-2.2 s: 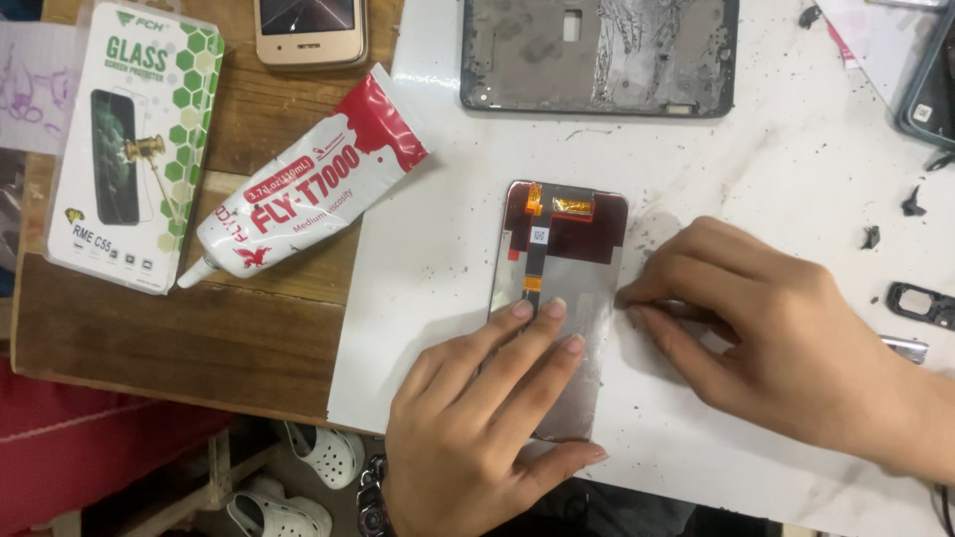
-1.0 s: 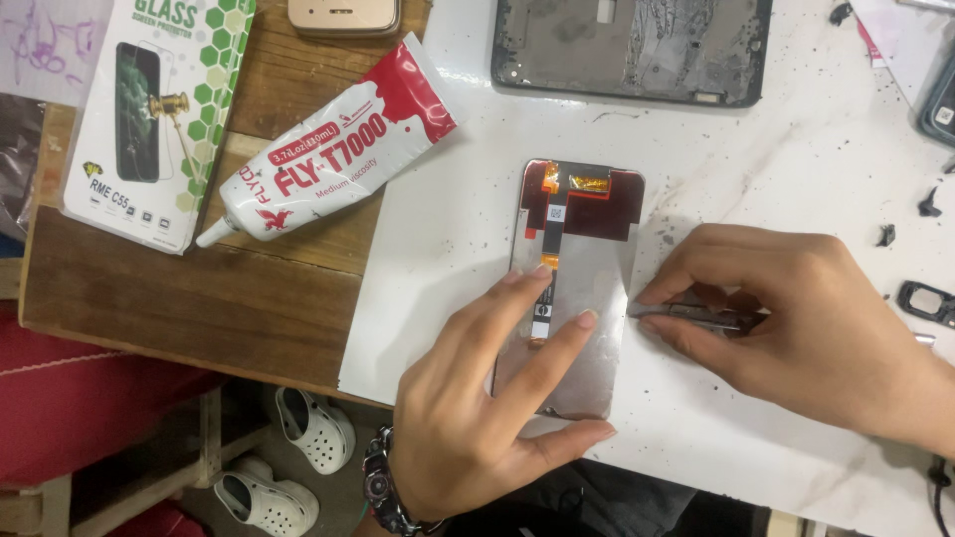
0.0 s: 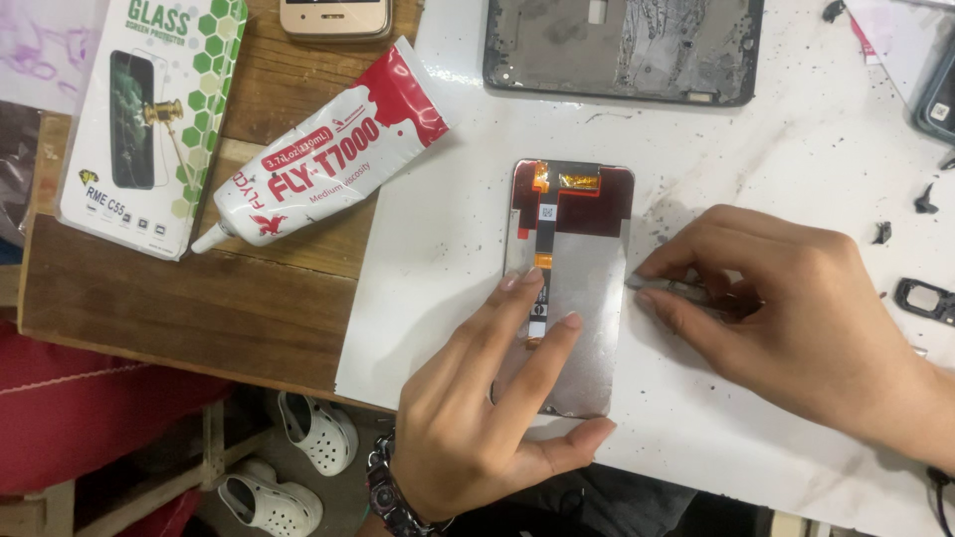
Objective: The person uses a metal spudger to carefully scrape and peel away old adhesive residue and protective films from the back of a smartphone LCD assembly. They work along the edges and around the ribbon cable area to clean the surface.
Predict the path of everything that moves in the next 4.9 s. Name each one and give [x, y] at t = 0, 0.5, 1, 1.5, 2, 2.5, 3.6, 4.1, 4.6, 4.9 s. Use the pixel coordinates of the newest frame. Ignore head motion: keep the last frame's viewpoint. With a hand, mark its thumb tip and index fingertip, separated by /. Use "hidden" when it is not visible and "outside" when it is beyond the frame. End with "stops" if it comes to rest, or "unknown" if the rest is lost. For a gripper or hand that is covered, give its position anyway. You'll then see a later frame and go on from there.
metal scraper knife: [719, 303] [735, 279] [737, 271] [738, 276] [747, 269] [747, 265] [739, 268] [745, 270] [738, 284] [739, 279]
left hand: [604, 411]/[569, 315] [601, 412]/[579, 326] stops
right hand: [653, 305]/[655, 277] [666, 276]/[663, 249] [665, 264]/[651, 240] [665, 269]/[647, 248] [673, 260]/[658, 239] [678, 262]/[662, 244] [663, 257]/[647, 239] [666, 280]/[652, 263] [668, 303]/[640, 282] [674, 287]/[643, 268]

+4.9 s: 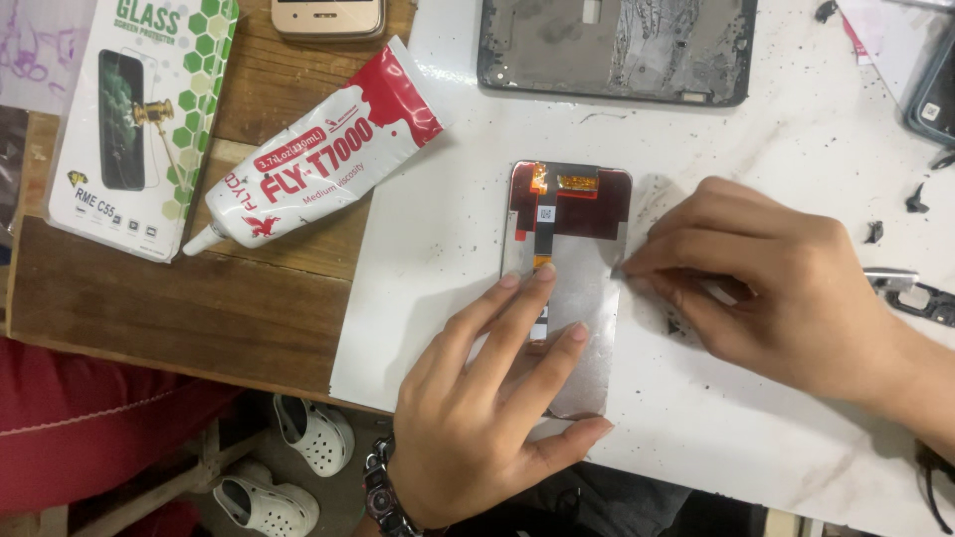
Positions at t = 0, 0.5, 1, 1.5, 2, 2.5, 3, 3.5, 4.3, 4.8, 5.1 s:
metal scraper knife: [734, 279] [739, 280] [727, 286] [732, 308] [720, 308] [725, 300] [718, 302] [711, 308] [705, 318] [705, 320] [709, 311]
right hand: [670, 288]/[639, 270] [662, 296]/[643, 277] [667, 308]/[648, 288] [661, 330]/[643, 307] [659, 331]/[642, 314] [665, 326]/[650, 303] [664, 324]/[646, 304] [657, 330]/[641, 314] [653, 346]/[639, 333] [656, 351]/[639, 341] [656, 339]/[639, 323]

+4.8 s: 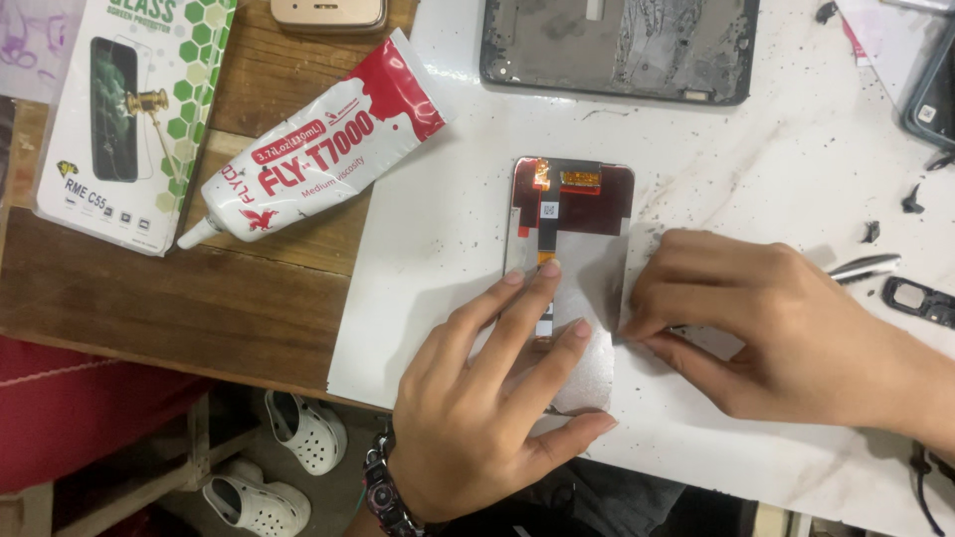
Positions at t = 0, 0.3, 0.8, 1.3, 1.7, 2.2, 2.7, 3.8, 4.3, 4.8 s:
smartphone LCD assembly with ribbon cable: [564, 286] [561, 284] [633, 320] [652, 322] [654, 321] [653, 327] [653, 327] [660, 332] [684, 335] [679, 336]
metal scraper knife: [707, 319] [711, 310] [761, 244] [747, 267] [785, 227] [826, 192] [791, 220] [811, 205] [854, 214] [848, 214]
left hand: [612, 412]/[576, 329] [612, 414]/[572, 327] [688, 453]/[652, 361] [669, 448]/[634, 368] [665, 455]/[633, 371] [670, 464]/[627, 383] [666, 461]/[623, 383] [673, 481]/[647, 379] [678, 473]/[648, 372] [672, 479]/[652, 365]
right hand: [657, 349]/[641, 339] [657, 338]/[642, 322] [693, 236]/[670, 205] [672, 250]/[652, 216] [710, 196]/[694, 169] [745, 180]/[717, 181] [759, 205]/[693, 202] [730, 224]/[726, 206] [758, 214]/[758, 211] [748, 212]/[741, 196]

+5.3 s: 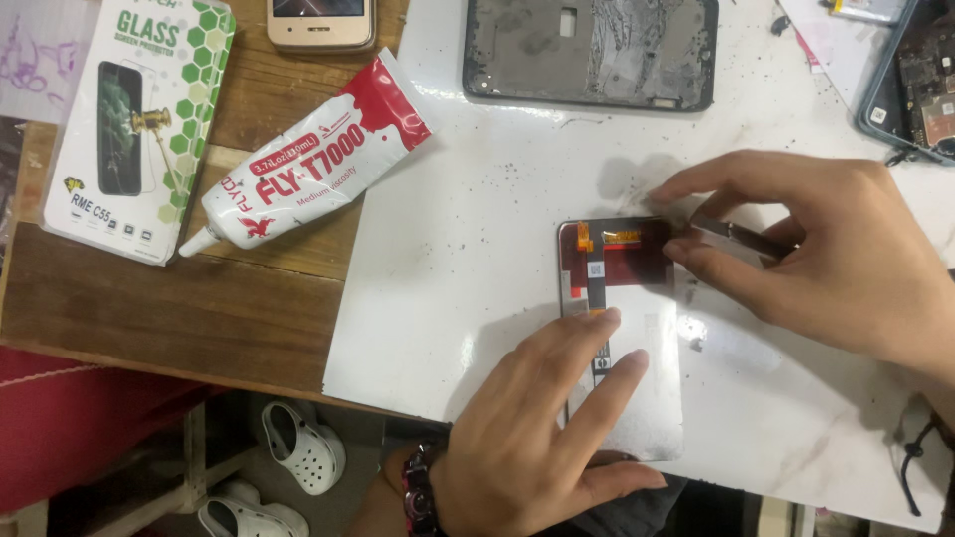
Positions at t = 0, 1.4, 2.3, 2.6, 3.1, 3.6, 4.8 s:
smartphone LCD assembly with ribbon cable: [621, 340] [599, 424] [599, 424] [599, 424] [602, 368] [601, 374] [601, 384]
metal scraper knife: [768, 246] [816, 110] [814, 240] [905, 115] [872, 108] [870, 120] [805, 219]
left hand: [661, 488]/[636, 358] [506, 472]/[561, 463] outside [556, 345]/[590, 316] [566, 322]/[574, 297] [572, 317]/[573, 294] [568, 279]/[576, 269]
right hand: [676, 252]/[659, 192] [794, 155]/[802, 147] [825, 260]/[818, 257] [909, 152]/[894, 141] [867, 136]/[859, 140] [862, 146]/[848, 139] [773, 261]/[796, 242]

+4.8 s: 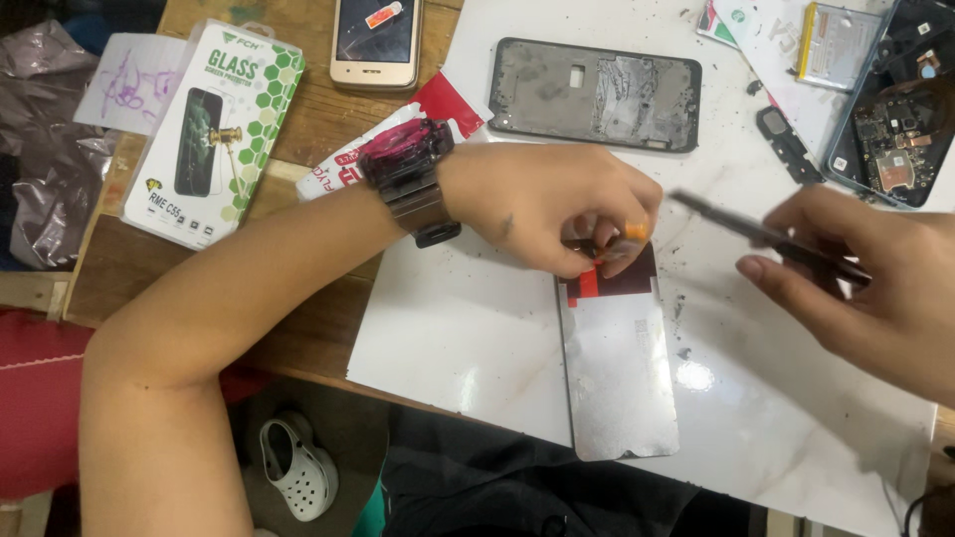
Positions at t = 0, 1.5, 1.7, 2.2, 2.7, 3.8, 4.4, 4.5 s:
smartphone LCD assembly with ribbon cable: [616, 351] [622, 330] stops
metal scraper knife: [776, 242] [637, 394] [638, 395] [638, 395] [648, 406] [646, 416] stops
left hand: [585, 273]/[593, 265] [574, 223]/[597, 214] [575, 220]/[601, 209] [576, 216]/[598, 209] [579, 207]/[600, 190] [573, 192]/[593, 168] [579, 190]/[588, 161] [579, 190]/[588, 157]
right hand: [754, 275]/[772, 263] [667, 447]/[605, 374] [665, 448]/[604, 375] [664, 445]/[601, 370] [662, 442]/[598, 369] [656, 444]/[597, 371] stops

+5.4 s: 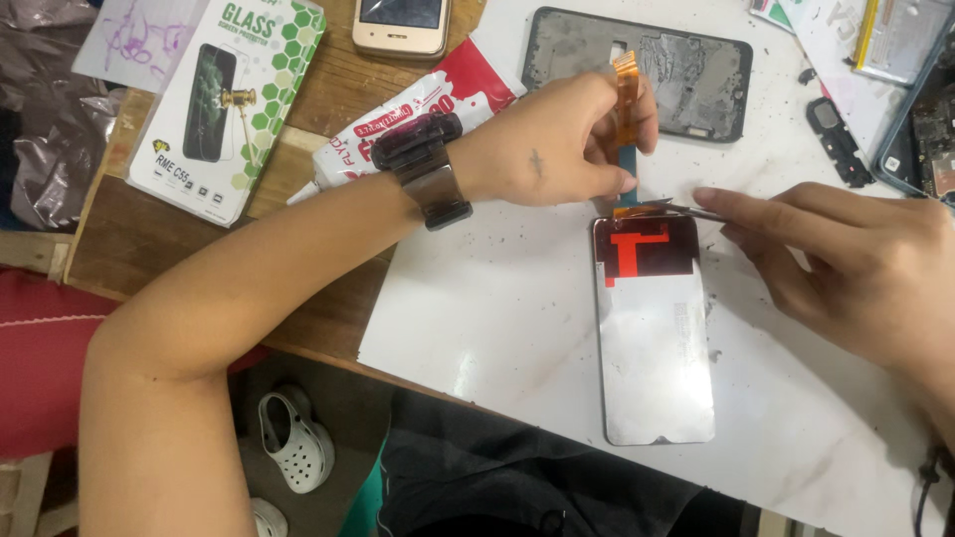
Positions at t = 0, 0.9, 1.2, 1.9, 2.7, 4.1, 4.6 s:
smartphone LCD assembly with ribbon cable: [652, 328] [650, 323] [649, 322] [648, 318] [644, 318] [643, 310] [643, 309]
metal scraper knife: [724, 218] [711, 232] stops
left hand: [628, 179]/[638, 140] [629, 178]/[642, 138] [630, 176]/[641, 134] [630, 175]/[640, 135] [627, 175]/[638, 135] [621, 187]/[618, 162] [624, 186]/[618, 161]
right hand: [746, 235]/[711, 192] [703, 233]/[673, 207] [698, 233]/[671, 208] [688, 240]/[657, 205] [699, 232]/[667, 203] [707, 246]/[675, 213] [703, 244]/[670, 210]

